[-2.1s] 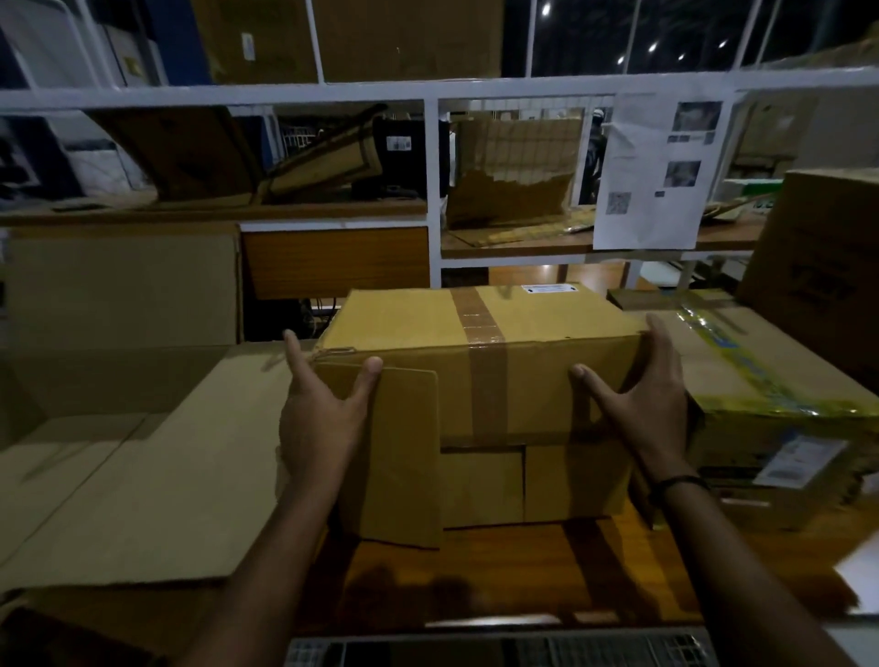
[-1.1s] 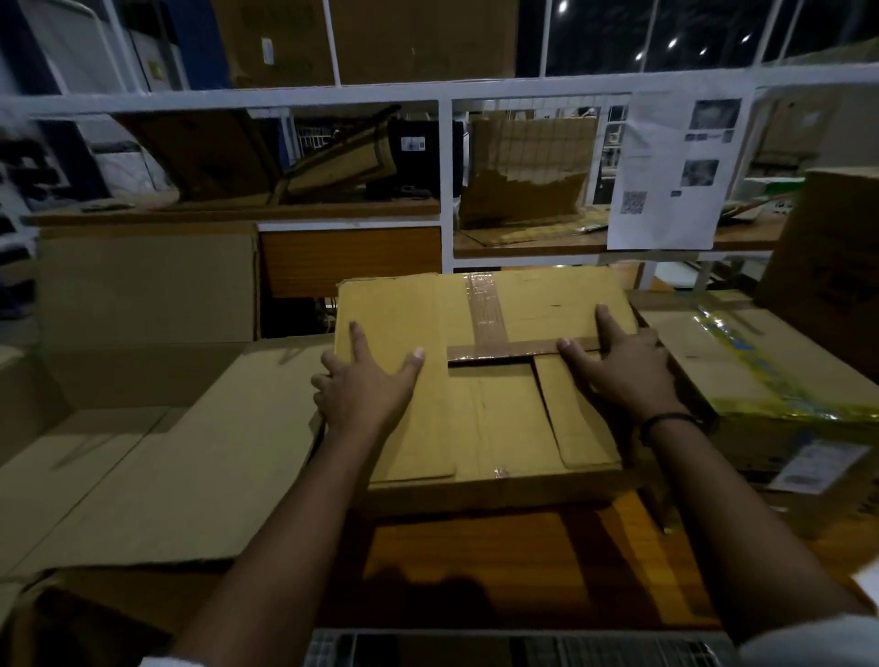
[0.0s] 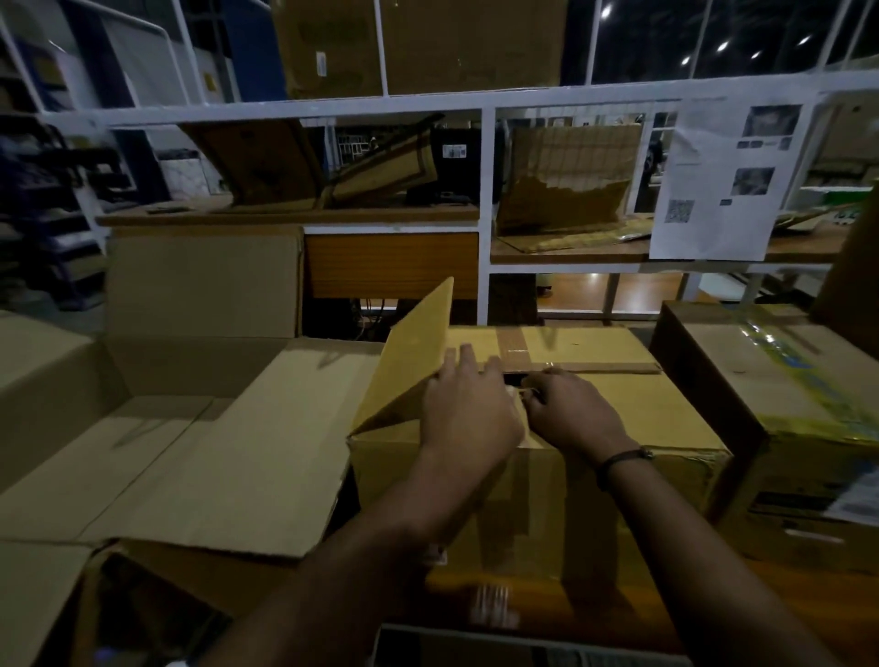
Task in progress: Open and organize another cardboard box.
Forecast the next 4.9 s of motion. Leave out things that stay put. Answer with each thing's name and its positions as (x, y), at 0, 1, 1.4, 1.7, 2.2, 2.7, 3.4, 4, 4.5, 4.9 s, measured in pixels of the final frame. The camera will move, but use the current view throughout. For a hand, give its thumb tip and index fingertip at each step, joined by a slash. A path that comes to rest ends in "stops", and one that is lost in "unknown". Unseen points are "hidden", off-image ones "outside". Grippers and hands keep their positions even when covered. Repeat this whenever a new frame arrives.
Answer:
yellowish cardboard box with brown tape: (533, 447) (514, 447) (523, 439) (524, 439) (520, 439) (517, 437) (511, 440) (512, 432) (516, 422) (515, 418)
left hand: (512, 385)/(496, 347) (478, 391)/(470, 358) (480, 339)/(474, 288) (477, 329)/(476, 279) (506, 395)/(501, 397) (506, 390)/(495, 378) (513, 385)/(495, 368) (510, 353)/(495, 334) (515, 336)/(496, 300) (521, 335)/(490, 274)
right hand: (526, 390)/(522, 382) (519, 393)/(519, 381) (518, 402)/(519, 394) (515, 412)/(514, 400) (517, 397)/(524, 413) (544, 390)/(564, 353) (597, 399)/(605, 389) (545, 369)/(558, 353) (550, 358)/(568, 324) (544, 353)/(579, 290)

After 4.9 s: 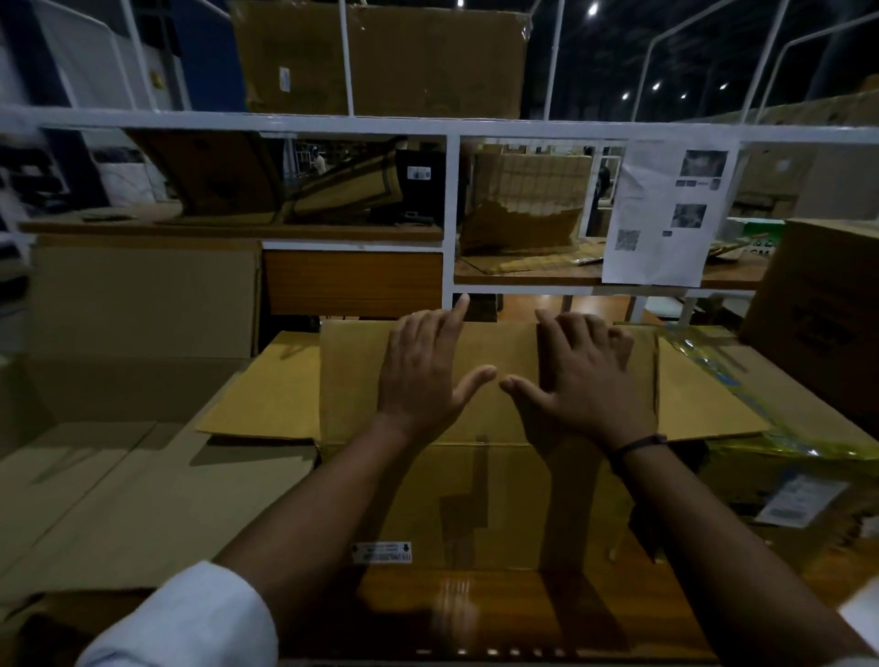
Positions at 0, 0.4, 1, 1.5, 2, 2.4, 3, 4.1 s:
yellowish cardboard box with brown tape: (483, 443) (470, 452) (480, 452) (483, 451) (482, 452) (478, 453) (472, 450) (476, 461)
left hand: (489, 360)/(459, 300) (500, 411)/(480, 414) (463, 471)/(447, 451) (465, 471)/(450, 451) (465, 473)/(452, 456) (465, 474)/(452, 456) (465, 474)/(453, 458) (390, 414)/(355, 409)
right hand: (511, 377)/(542, 316) (517, 442)/(520, 450) (495, 488)/(499, 448) (525, 475)/(529, 454) (545, 482)/(560, 460) (547, 481)/(568, 467) (597, 414)/(620, 400) (507, 460)/(523, 451)

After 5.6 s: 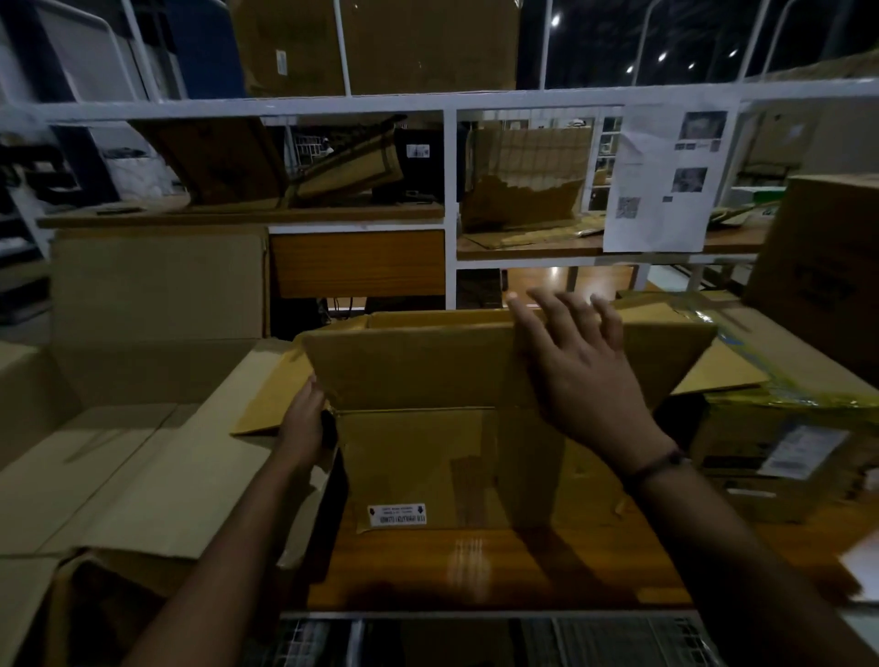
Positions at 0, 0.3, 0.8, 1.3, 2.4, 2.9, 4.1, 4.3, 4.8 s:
yellowish cardboard box with brown tape: (494, 415) (489, 413) (487, 412) (492, 412) (504, 354) (522, 245) (171, 249) (21, 273) outside
left hand: (323, 367)/(341, 362) (345, 400)/(326, 373) (379, 457)/(328, 415) (399, 444)/(357, 371) (409, 398)/(384, 312) (411, 267)/(379, 160) (26, 267)/outside outside outside
right hand: (523, 371)/(522, 299) (504, 385)/(507, 355) (538, 429)/(539, 391) (574, 454)/(617, 392) (598, 411)/(633, 335) (632, 270)/(677, 154) (315, 282)/(341, 166) (179, 305)/(195, 194) (38, 362)/(34, 248)

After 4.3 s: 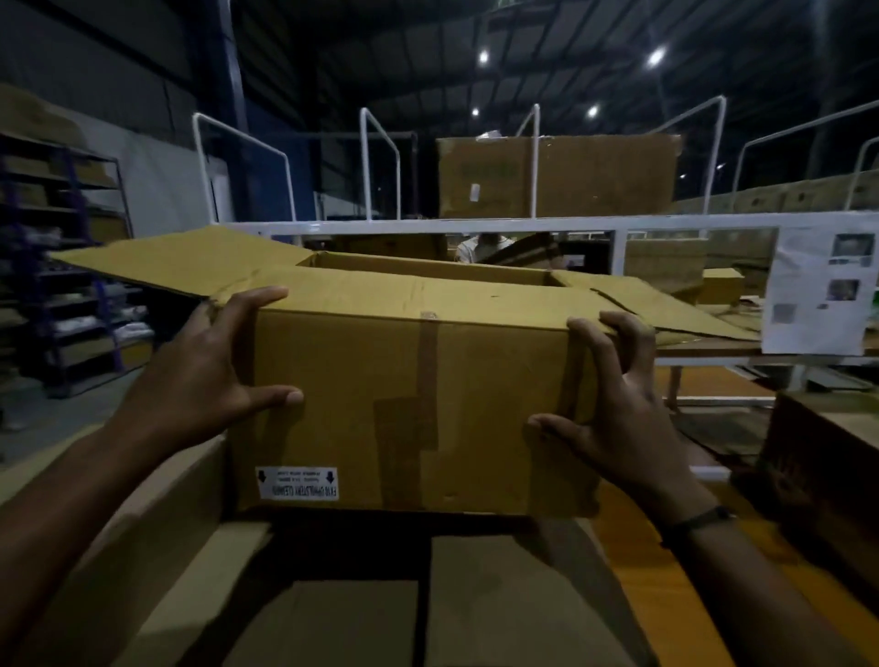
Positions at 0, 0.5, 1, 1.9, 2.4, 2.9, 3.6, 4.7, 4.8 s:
yellowish cardboard box with brown tape: (419, 385) (270, 440) (160, 467) (216, 530) (249, 528) (222, 529) (201, 537) stops
left hand: (301, 399)/(282, 289) (139, 454)/(119, 345) (50, 468)/(20, 370) (109, 572)/(95, 506) (141, 475)/(131, 455) (13, 400)/(95, 427) (130, 520)/(155, 519) (122, 528)/(131, 544) (121, 524)/(131, 529)
right hand: (534, 415)/(575, 320) (388, 466)/(413, 361) (283, 514)/(314, 409) (314, 573)/(349, 501) (260, 473)/(309, 437) (234, 451)/(283, 390) (188, 551)/(228, 567) (210, 534)/(248, 575) (241, 522)/(288, 565)

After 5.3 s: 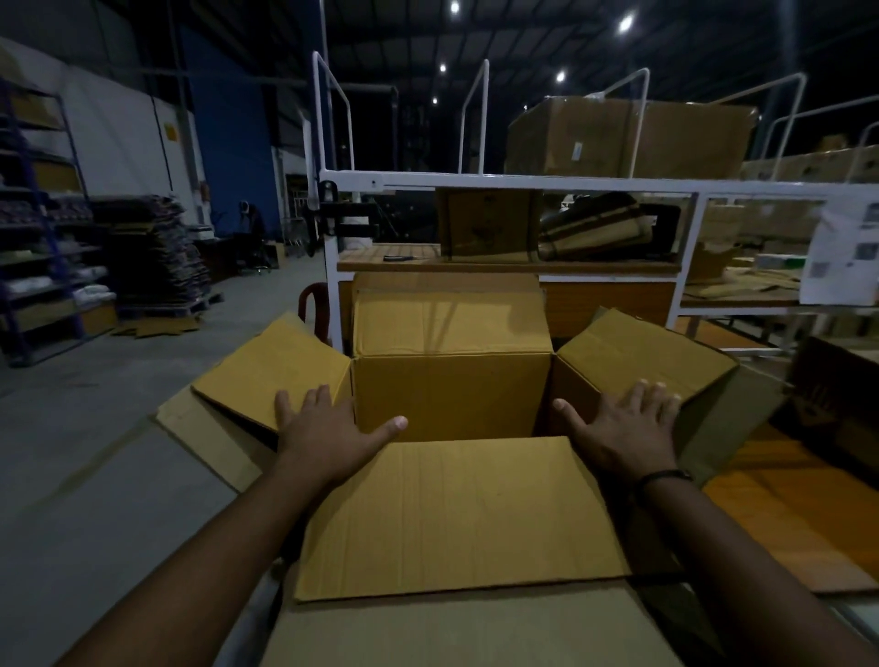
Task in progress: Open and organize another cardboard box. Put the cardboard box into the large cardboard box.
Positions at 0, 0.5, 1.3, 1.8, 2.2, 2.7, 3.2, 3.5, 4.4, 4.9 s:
yellowish cardboard box with brown tape: (456, 440) (456, 441) (456, 445) (450, 448) (457, 440) (465, 438) (457, 428) (572, 363) stops
left hand: (404, 421)/(354, 401) (413, 423)/(358, 404) (451, 356)/(432, 323) (443, 369)/(423, 338) (464, 378)/(446, 368) (469, 413)/(443, 450) (466, 413)/(440, 448) (504, 376)/(480, 396) outside/(843, 363) outside
right hand: (559, 403)/(601, 401) (557, 409)/(589, 402) (477, 364)/(491, 342) (482, 367)/(500, 343) (480, 362)/(493, 347) (482, 403)/(503, 436) (482, 423)/(496, 453) (539, 390)/(549, 379) outside outside

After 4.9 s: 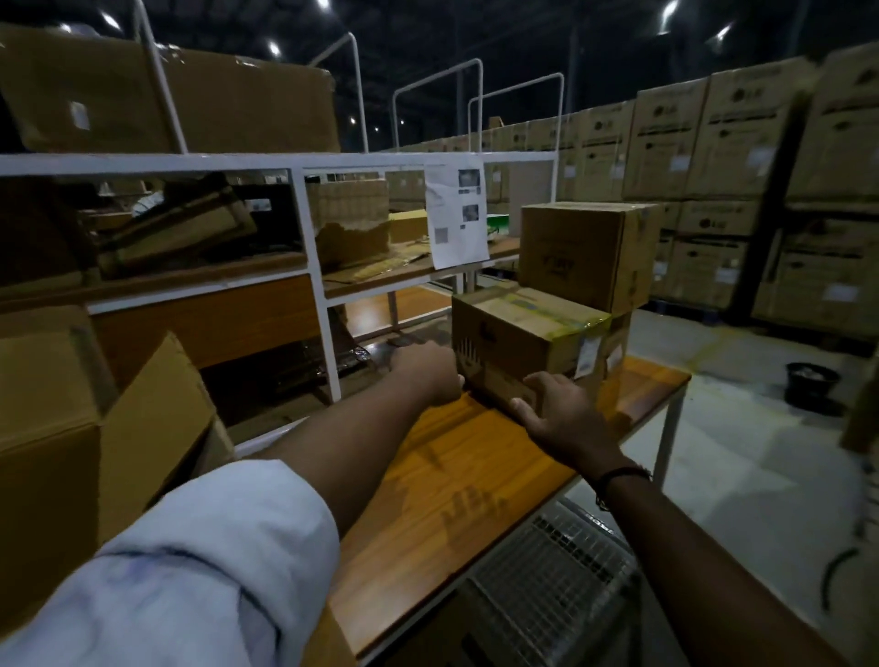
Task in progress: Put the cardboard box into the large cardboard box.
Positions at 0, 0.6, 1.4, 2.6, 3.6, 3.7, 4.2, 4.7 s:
small labeled cardboard box with yellow tape: (529, 347) (527, 353) (499, 365) (428, 399) (427, 402) (428, 409) (424, 410) (435, 430)
left hand: (460, 375)/(439, 380) (465, 340)/(455, 348) (460, 312)/(443, 297) (396, 393)/(371, 379) (377, 404)/(359, 386) (378, 410)/(353, 385) (384, 427)/(357, 441) (386, 370)/(367, 398)
right hand: (512, 399)/(526, 382) (518, 332)/(530, 317) (546, 349)/(538, 332) (509, 356)/(505, 342) (496, 357)/(497, 345) (499, 356)/(496, 347) (501, 393)/(516, 358) (471, 345)/(465, 342)

